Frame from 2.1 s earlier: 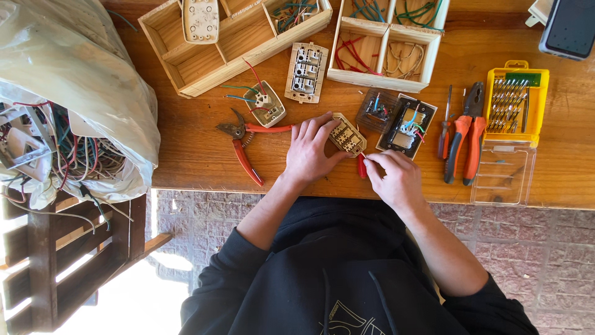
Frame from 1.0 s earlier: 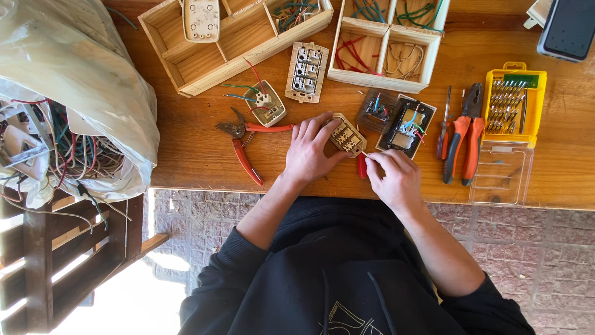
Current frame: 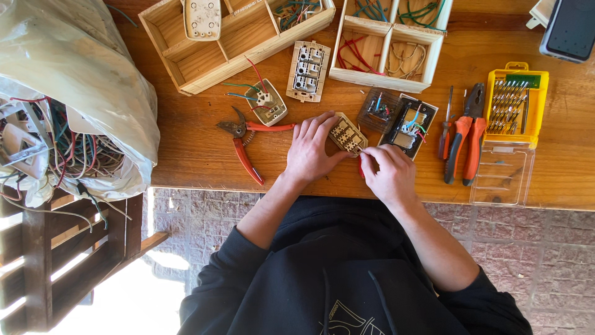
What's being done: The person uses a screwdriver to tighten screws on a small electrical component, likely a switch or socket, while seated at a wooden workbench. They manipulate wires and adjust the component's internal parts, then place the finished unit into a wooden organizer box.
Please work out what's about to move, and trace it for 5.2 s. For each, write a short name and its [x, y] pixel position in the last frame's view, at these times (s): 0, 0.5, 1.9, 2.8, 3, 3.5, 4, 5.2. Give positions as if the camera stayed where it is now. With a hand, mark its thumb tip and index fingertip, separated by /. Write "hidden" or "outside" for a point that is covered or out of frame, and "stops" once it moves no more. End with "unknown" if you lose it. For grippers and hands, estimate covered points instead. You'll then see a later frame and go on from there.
beige electrical socket block: [348, 135] [347, 134] [347, 134] [344, 135] [343, 135] [335, 132] [339, 137] [338, 136]
red and yellow screwdriver: [361, 166] [361, 166] [361, 166] [361, 166] [361, 166] [361, 166] [378, 158] [357, 157]
short white wire piece: [361, 149] [360, 148] [359, 148] hidden hidden [350, 151] [352, 160] [350, 161]
left hand: [349, 157]/[339, 117] [349, 157]/[338, 119] [346, 156]/[337, 121] [346, 156]/[335, 122] [347, 156]/[334, 122] [338, 151]/[329, 115] [340, 158]/[340, 121] [338, 156]/[339, 121]
right hand: [363, 152]/[365, 152] [362, 150]/[364, 150] [360, 148]/[363, 149] [359, 148]/[362, 149] [357, 147]/[359, 149] [351, 168]/[368, 157] [390, 159]/[393, 150] [368, 160]/[374, 155]

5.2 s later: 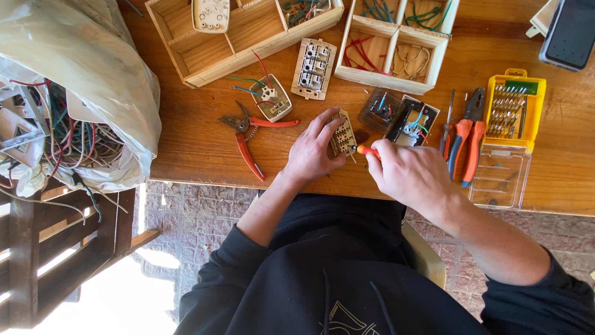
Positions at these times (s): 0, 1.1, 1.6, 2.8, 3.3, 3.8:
red and yellow screwdriver: [367, 151] [363, 148] [362, 142] [369, 139] [369, 141] [364, 143]
left hand: [340, 154]/[344, 119] [345, 149]/[349, 105] [346, 148]/[351, 108] stops
right hand: [373, 157]/[378, 153] [361, 154]/[365, 142] [374, 146]/[358, 135] [370, 141]/[370, 135] [368, 144]/[368, 144] [366, 150]/[358, 148]

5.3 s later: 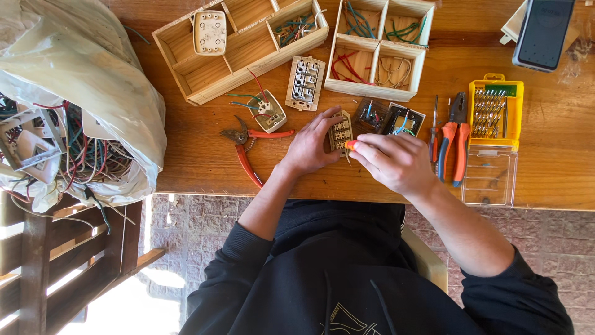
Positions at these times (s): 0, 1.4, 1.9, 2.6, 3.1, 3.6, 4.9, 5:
red and yellow screwdriver: [351, 144] [349, 145] [352, 146] [358, 138] [350, 131] [349, 133] [352, 134] [346, 134]
right hand: [356, 151]/[356, 147] [349, 150]/[348, 151] [353, 146]/[357, 150] [360, 135]/[359, 134] [356, 134]/[355, 131] [354, 140]/[354, 134] [355, 136]/[354, 135] [352, 137]/[346, 132]

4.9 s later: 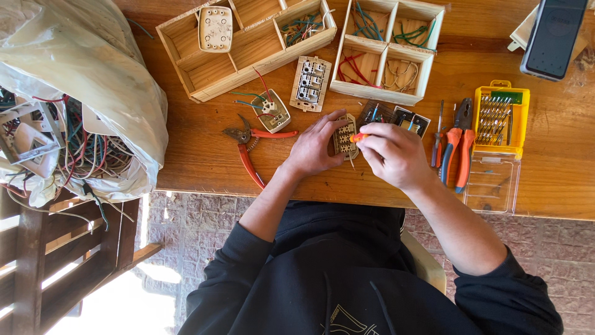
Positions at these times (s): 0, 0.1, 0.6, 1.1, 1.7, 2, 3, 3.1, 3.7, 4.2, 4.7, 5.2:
right hand: [361, 141]/[361, 139] [358, 142]/[353, 136] [362, 142]/[354, 140] [360, 142]/[373, 144] [371, 142]/[365, 129] [367, 144]/[368, 130] [362, 142]/[358, 134] [357, 144]/[360, 135] [368, 144]/[356, 139] [357, 142]/[368, 135] [357, 138]/[374, 141] [357, 137]/[355, 139]

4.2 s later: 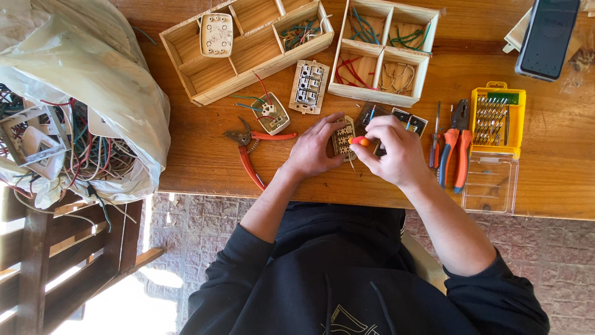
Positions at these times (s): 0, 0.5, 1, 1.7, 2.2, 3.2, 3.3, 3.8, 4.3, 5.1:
red and yellow screwdriver: [360, 140] [359, 141] [353, 140] [354, 142] [354, 143] [355, 135] [354, 134] [352, 132] stops
right hand: [354, 141]/[365, 135] [354, 138]/[371, 140] [354, 137]/[352, 138] [359, 145]/[360, 142] [364, 150]/[371, 146] [370, 145]/[371, 137] [368, 146]/[370, 139] [357, 140]/[367, 140] [361, 138]/[365, 138] [360, 134]/[368, 136]

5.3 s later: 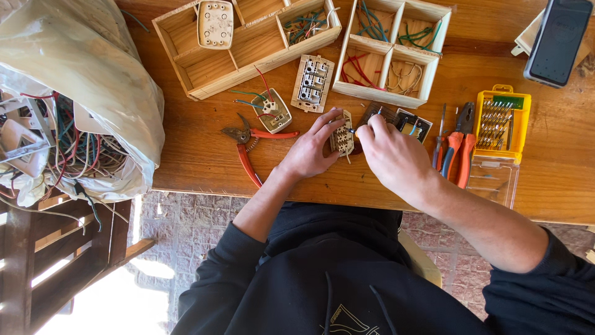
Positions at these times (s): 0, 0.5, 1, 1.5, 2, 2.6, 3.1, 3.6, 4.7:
right hand: [374, 142]/[372, 139] [368, 142]/[374, 139] [359, 138]/[372, 141] [356, 144]/[368, 139] [356, 141]/[366, 140] [360, 133]/[376, 140] [368, 134]/[367, 131] [356, 133]/[355, 122] [357, 129]/[348, 124]

